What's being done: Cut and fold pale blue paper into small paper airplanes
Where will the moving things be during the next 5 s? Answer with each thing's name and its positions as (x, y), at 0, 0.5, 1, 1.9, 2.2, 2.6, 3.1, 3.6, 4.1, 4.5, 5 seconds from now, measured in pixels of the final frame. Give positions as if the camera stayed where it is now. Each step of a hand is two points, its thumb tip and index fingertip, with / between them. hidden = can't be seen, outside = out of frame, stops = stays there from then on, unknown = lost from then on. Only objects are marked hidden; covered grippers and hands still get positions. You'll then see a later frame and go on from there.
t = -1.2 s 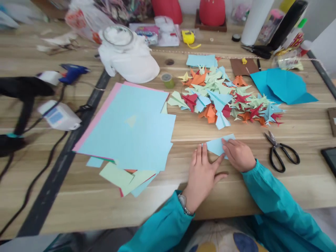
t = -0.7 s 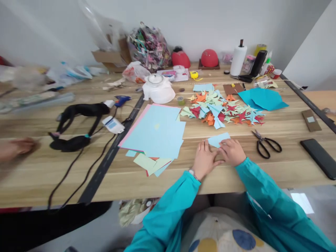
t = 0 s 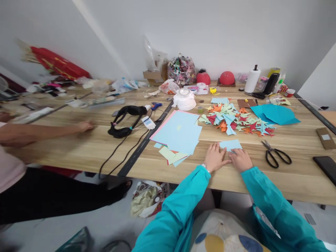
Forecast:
left hand: (231, 161)/(226, 148) (222, 150)/(222, 147) (223, 147)/(223, 146) (225, 148)/(222, 144) (225, 148)/(221, 142) (221, 143)/(222, 141) (222, 143)/(222, 141) (225, 146)/(221, 139) (222, 146)/(222, 141) stops
right hand: (231, 155)/(229, 154) (239, 158)/(237, 159) (226, 157)/(225, 153) (224, 152)/(224, 152) (224, 153)/(224, 150) (223, 152)/(222, 147) (222, 147)/(222, 147) (223, 154)/(223, 149) (223, 157)/(224, 152) (224, 153)/(222, 149) (223, 161)/(223, 158)

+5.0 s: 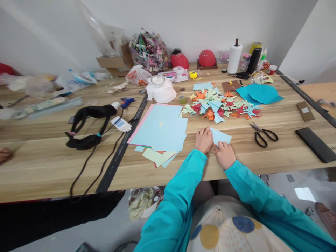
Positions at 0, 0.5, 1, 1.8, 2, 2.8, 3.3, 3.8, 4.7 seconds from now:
left hand: (212, 135)/(213, 132) (213, 137)/(213, 132) (215, 142)/(215, 137) (215, 134)/(212, 131) (213, 132)/(212, 129) (208, 132)/(212, 128) (209, 132)/(212, 128) (208, 133)/(212, 128) (207, 141)/(208, 138)
right hand: (214, 151)/(215, 147) (215, 153)/(215, 150) (215, 154)/(213, 149) (215, 157)/(213, 149) (215, 157)/(213, 149) (213, 135)/(210, 130) (213, 140)/(212, 138) (216, 150)/(215, 149) (228, 144)/(230, 145)

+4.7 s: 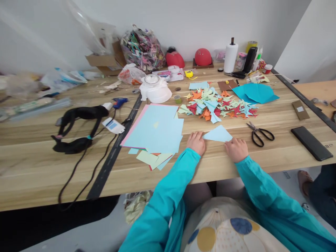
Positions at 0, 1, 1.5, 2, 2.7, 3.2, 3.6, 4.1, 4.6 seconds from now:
folded pale blue paper: (218, 134) (214, 142) (212, 133) (214, 131) (213, 135) (213, 136) (214, 136) (214, 138) (214, 141)
left hand: (204, 141)/(205, 138) (216, 139)/(209, 134) (213, 131)/(209, 127) (214, 130)/(212, 129) (208, 130)/(211, 129) (215, 133)/(213, 125) (213, 129)/(213, 131) (215, 131)/(214, 132) (215, 133)/(215, 135)
right hand: (225, 145)/(227, 145) (216, 135)/(219, 131) (219, 126)/(221, 125) (217, 131)/(219, 130) (221, 129)/(219, 129) (216, 129)/(218, 129) (218, 128)/(219, 129) (216, 130)/(218, 132) (215, 133)/(216, 135)

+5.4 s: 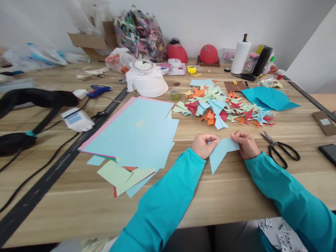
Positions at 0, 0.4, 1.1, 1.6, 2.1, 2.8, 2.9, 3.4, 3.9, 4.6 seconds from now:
folded pale blue paper: (222, 149) (223, 148) (226, 145) (226, 135) (218, 130) (215, 131) (215, 130) (217, 133) (218, 132) (228, 124)
left hand: (223, 141)/(220, 142) (223, 139)/(216, 142) (222, 137)/(218, 138) (219, 138)/(217, 126) (223, 139)/(220, 139) (222, 140)/(217, 140) (222, 140)/(216, 139) (226, 143)/(221, 139) (223, 142)/(214, 132) (212, 134)/(208, 127)
right hand: (230, 135)/(237, 141) (232, 133)/(240, 139) (237, 128)/(244, 137) (236, 130)/(237, 132) (229, 138)/(228, 141) (227, 138)/(235, 142) (229, 135)/(235, 142) (223, 143)/(224, 146) (225, 140)/(230, 143) (233, 132)/(237, 137)

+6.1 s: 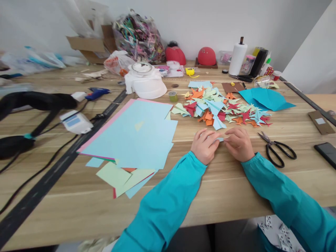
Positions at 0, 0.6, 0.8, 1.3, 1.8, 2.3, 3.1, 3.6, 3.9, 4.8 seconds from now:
folded pale blue paper: (220, 139) (216, 134) (219, 138) (218, 137) (221, 136) (219, 134) (224, 138) (220, 144) (218, 146) (221, 129)
left hand: (218, 142)/(222, 144) (212, 138)/(216, 141) (215, 141)/(219, 142) (219, 145)/(220, 143) (213, 139)/(216, 136) (206, 136)/(210, 133) (207, 135)/(211, 131) (214, 133)/(214, 132) (214, 135)/(212, 137) (224, 142)/(221, 137)
right hand: (225, 141)/(225, 143) (233, 134)/(232, 137) (226, 140)/(224, 137) (223, 143)/(222, 147) (227, 144)/(227, 148) (231, 143)/(231, 145) (230, 142)/(230, 147) (228, 137)/(229, 140) (226, 138)/(229, 142) (236, 127)/(236, 133)

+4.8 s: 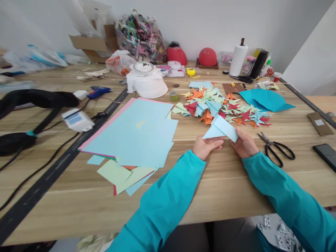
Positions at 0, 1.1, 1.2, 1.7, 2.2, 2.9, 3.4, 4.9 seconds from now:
folded pale blue paper: (220, 129) (206, 127) (204, 127) (206, 126) (198, 124) (201, 126) (200, 127) (202, 129)
black-handled scissors: (273, 147) (273, 147) (271, 147) (263, 151) (233, 136) (229, 147) (227, 149) (230, 147)
left hand: (224, 142)/(221, 137) (213, 131)/(208, 125) (211, 130)/(207, 126) (211, 131)/(207, 127) (204, 129)/(200, 126) (208, 130)/(204, 125) (210, 129)/(208, 125) (216, 134)/(216, 135)
right hand: (236, 127)/(236, 133) (251, 141)/(252, 139) (263, 145)/(265, 140) (263, 152)/(267, 143) (234, 127)/(225, 130) (229, 135)/(214, 150) (228, 137)/(212, 156) (234, 131)/(215, 142)

